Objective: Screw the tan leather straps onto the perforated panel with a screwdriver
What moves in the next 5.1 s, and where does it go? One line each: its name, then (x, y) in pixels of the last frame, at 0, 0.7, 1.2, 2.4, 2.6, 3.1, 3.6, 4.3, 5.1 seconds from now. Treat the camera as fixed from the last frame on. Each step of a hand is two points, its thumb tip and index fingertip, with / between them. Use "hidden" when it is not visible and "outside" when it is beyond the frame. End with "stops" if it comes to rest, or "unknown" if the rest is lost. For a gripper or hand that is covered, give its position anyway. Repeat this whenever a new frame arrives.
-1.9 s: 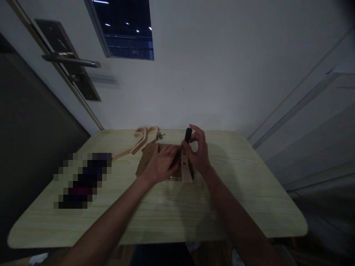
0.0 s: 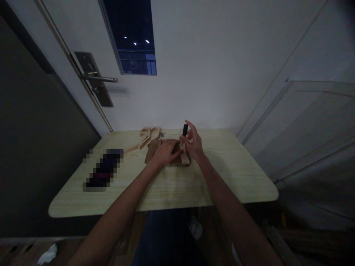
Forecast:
right hand: (180, 135)/(185, 122) (180, 135)/(180, 125) (183, 130)/(181, 125) (181, 133)/(180, 125) (180, 133)/(180, 125) (183, 130)/(180, 124) (179, 130)/(176, 124) (181, 130)/(179, 125) (181, 129)/(181, 131)

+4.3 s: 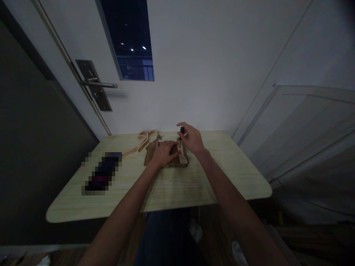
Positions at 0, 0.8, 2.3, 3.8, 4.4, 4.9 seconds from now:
right hand: (179, 132)/(177, 128) (179, 132)/(178, 133) (176, 132)/(179, 134) (177, 129)/(177, 131) (178, 131)/(181, 131) (173, 132)/(175, 135)

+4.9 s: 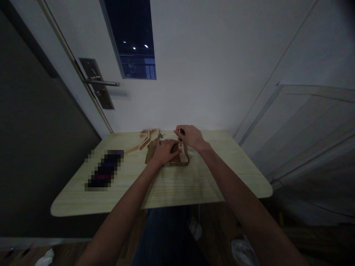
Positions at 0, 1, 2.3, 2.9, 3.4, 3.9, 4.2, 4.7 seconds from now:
right hand: (175, 131)/(176, 134) (181, 128)/(181, 132) (178, 128)/(179, 130) (178, 128)/(180, 129) (180, 129)/(179, 131) (179, 130)/(181, 127) (180, 128)/(181, 128) (183, 129)/(185, 125)

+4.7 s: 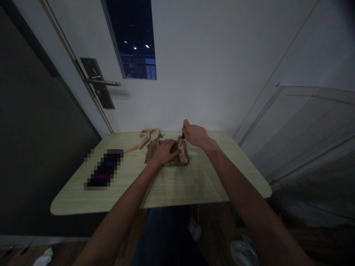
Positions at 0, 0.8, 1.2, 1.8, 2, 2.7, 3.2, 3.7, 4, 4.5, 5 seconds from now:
right hand: (183, 129)/(184, 125) (182, 129)/(183, 126) (181, 129)/(184, 129) (180, 127)/(185, 130) (180, 127)/(183, 125) (178, 129)/(182, 128) (178, 128)/(178, 129) (180, 131)/(182, 126) (178, 130)/(180, 125) (180, 129)/(180, 130) (179, 128)/(180, 129)

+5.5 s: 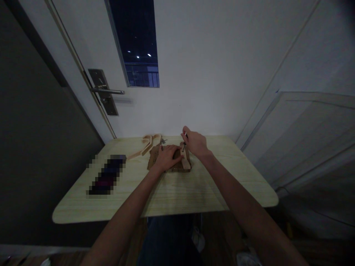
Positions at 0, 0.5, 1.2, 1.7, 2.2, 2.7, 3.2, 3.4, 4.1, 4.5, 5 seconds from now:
right hand: (182, 134)/(183, 134) (185, 137)/(186, 133) (180, 137)/(182, 132) (182, 134)/(185, 136) (185, 136)/(186, 131) (179, 136)/(183, 136) (181, 132)/(185, 129) (181, 133)/(184, 130) (180, 136)/(183, 133) (186, 135)/(189, 133) (187, 135)/(191, 133)

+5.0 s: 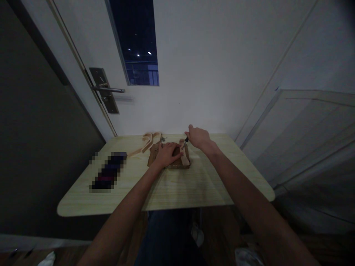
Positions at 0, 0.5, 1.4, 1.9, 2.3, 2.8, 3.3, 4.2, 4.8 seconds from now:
right hand: (186, 133)/(190, 131) (178, 130)/(183, 131) (178, 131)/(183, 130) (181, 132)/(181, 133) (181, 135)/(184, 131) (181, 139)/(181, 139) (181, 140)/(181, 128) stops

